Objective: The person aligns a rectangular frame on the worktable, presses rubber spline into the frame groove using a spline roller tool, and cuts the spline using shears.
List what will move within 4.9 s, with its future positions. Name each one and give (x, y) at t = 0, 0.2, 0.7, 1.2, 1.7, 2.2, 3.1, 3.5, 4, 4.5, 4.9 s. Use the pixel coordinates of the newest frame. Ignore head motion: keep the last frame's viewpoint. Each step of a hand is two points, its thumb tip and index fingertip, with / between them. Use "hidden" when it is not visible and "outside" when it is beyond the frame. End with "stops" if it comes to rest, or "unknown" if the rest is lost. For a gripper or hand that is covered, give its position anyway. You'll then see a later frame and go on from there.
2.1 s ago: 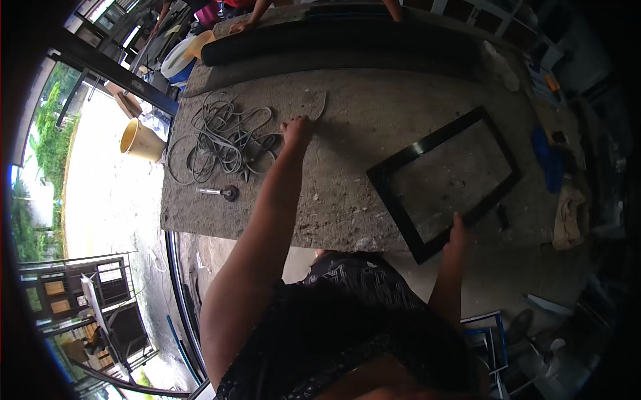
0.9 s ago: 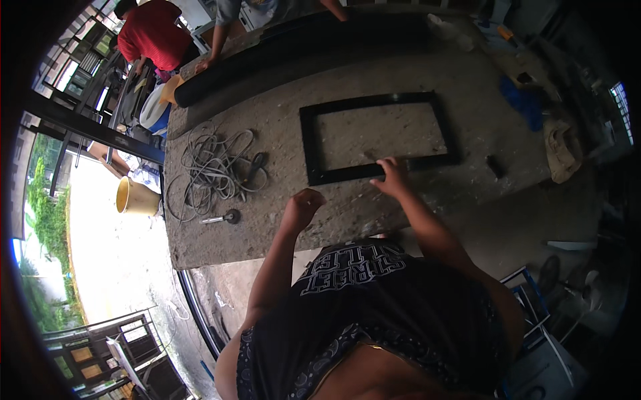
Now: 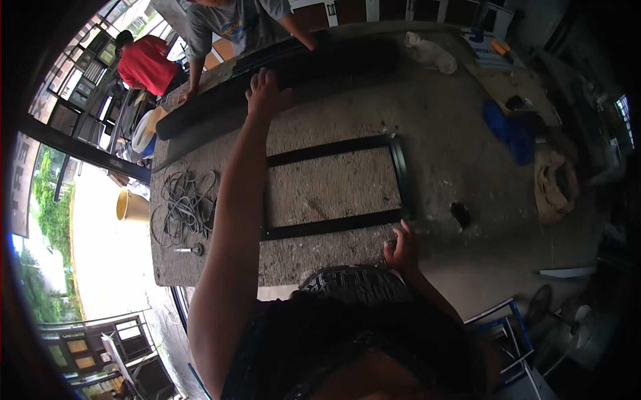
black rectangular frame: (333, 186) (333, 186) (333, 186) (334, 196) (334, 232) (333, 258) (397, 250) (402, 247) (409, 244) (409, 241) (409, 239)
roll of black screen mesh: (275, 80) (282, 78) (266, 89) stops
left hand: (290, 94)/(273, 75) (286, 79)/(263, 68) (307, 203)/(301, 188) (317, 247)/(312, 231) (341, 286)/(322, 271) (339, 313)/(335, 292) (440, 282)/(419, 266) (450, 273)/(427, 257) (458, 269)/(436, 253) (458, 263)/(436, 248) (460, 260)/(438, 245)
right hand: (388, 241)/(398, 227) (387, 248)/(397, 233) (401, 235)/(412, 222) (445, 183)/(442, 185) (436, 196)/(437, 196) (457, 197)/(468, 190) (411, 199)/(410, 198) (412, 209)/(412, 210) (418, 209)/(419, 210) stops

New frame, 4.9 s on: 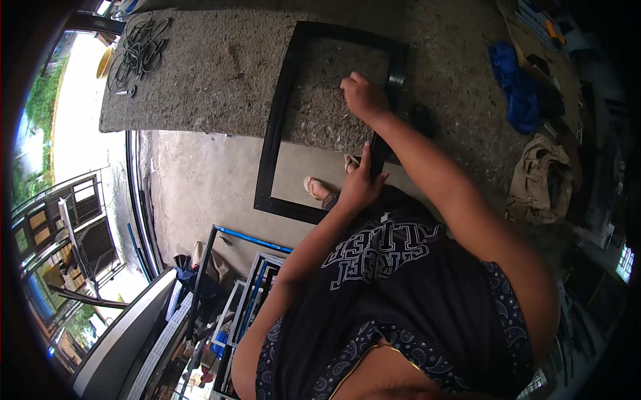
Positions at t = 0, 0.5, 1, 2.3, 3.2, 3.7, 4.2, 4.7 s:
black rectangular frame: (329, 120) (330, 117) (329, 126) (326, 126) (326, 127) (329, 82) (353, 27) (352, 17)
left hand: (384, 177)/(362, 144) (382, 176)/(364, 142) (324, 216)/(318, 204) (306, 205)/(308, 200) (306, 203)/(311, 209) (316, 153)/(321, 160) (327, 85)/(333, 92) (340, 87)/(345, 87)
right hand: (347, 88)/(348, 90) (352, 100)/(352, 90) (449, 127)/(470, 125) (448, 134)/(465, 128) (381, 59)/(381, 46) (381, 22)/(379, 27) (379, 74)/(379, 79) (370, 92)/(371, 95)

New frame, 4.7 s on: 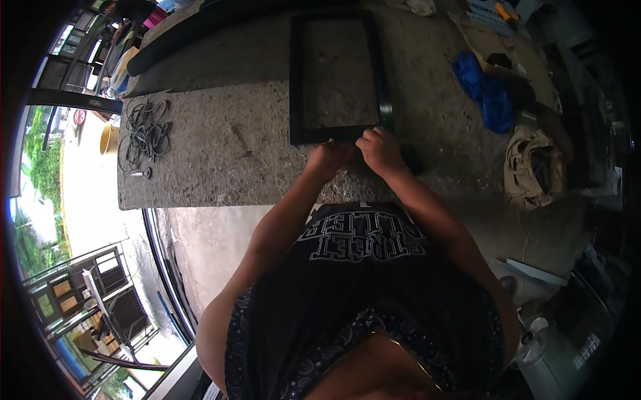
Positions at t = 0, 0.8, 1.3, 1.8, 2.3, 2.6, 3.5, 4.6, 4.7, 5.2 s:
black rectangular frame: (339, 76) (347, 79) (348, 83) (348, 89) (346, 96) stops
left hand: (341, 143)/(345, 141) (301, 115)/(295, 117) (303, 133)/(298, 132) (304, 140)/(298, 138) (303, 145)/(295, 142) (305, 148)/(295, 144) (307, 149)/(297, 146) (306, 152)/(297, 149) (305, 152)/(297, 149) (306, 151)/(299, 144)
right hand: (367, 145)/(368, 147) (379, 135)/(391, 126) (381, 143)/(394, 125) (381, 148)/(390, 131) (382, 144)/(389, 136) (385, 146)/(399, 133) (386, 147)/(403, 133) (385, 148)/(403, 136) (385, 148)/(403, 136) (386, 149)/(395, 133)

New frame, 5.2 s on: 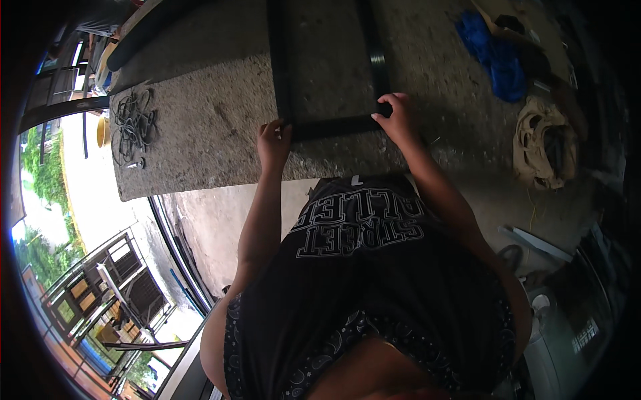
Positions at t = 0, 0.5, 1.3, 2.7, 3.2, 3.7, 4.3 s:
right hand: (375, 117)/(384, 99) (375, 120)/(378, 110) (372, 108)/(382, 115) (373, 112)/(382, 116) (373, 114)/(381, 117) (374, 116)/(383, 115) (373, 125)/(367, 115)

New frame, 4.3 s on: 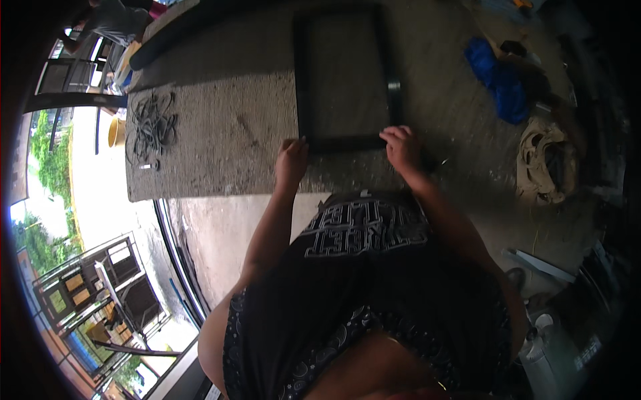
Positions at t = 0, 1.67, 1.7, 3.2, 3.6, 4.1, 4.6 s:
metal spline roller: (150, 166) (150, 166) (150, 166) (167, 174) (190, 189) (226, 209) (274, 227)
left hand: (305, 148)/(302, 139) (251, 193)/(234, 190) (244, 196)/(227, 194) (173, 181)/(168, 177) (200, 194)/(197, 193) (232, 215)/(228, 215) (276, 233)/(269, 236)
right hand: (388, 142)/(382, 133) (379, 153)/(383, 130) (380, 154)/(383, 131) (408, 166)/(426, 161) (339, 164)/(350, 152) (335, 166)/(339, 155) (354, 179)/(354, 172)

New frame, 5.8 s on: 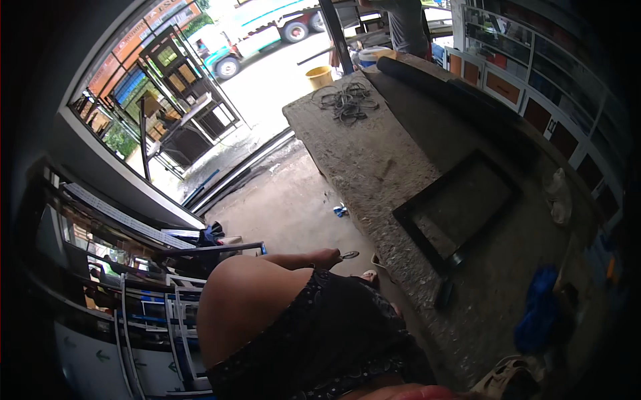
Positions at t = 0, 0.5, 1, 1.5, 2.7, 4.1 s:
black rectangular frame: (459, 210) (459, 210) (459, 210) (447, 219) stops
metal spline roller: (346, 257) (339, 249) (349, 187) (374, 189) (401, 203) (402, 204)
left hand: (341, 262)/(333, 260) (333, 255)/(333, 248) (348, 195)/(348, 194) (373, 200)/(375, 198) (400, 202)/(402, 201) (401, 204)/(402, 201)
right hand: (396, 286)/(396, 291) (399, 296)/(400, 306) (417, 233)/(443, 222) (408, 254)/(430, 247) (414, 258)/(431, 248) (414, 258)/(429, 247)

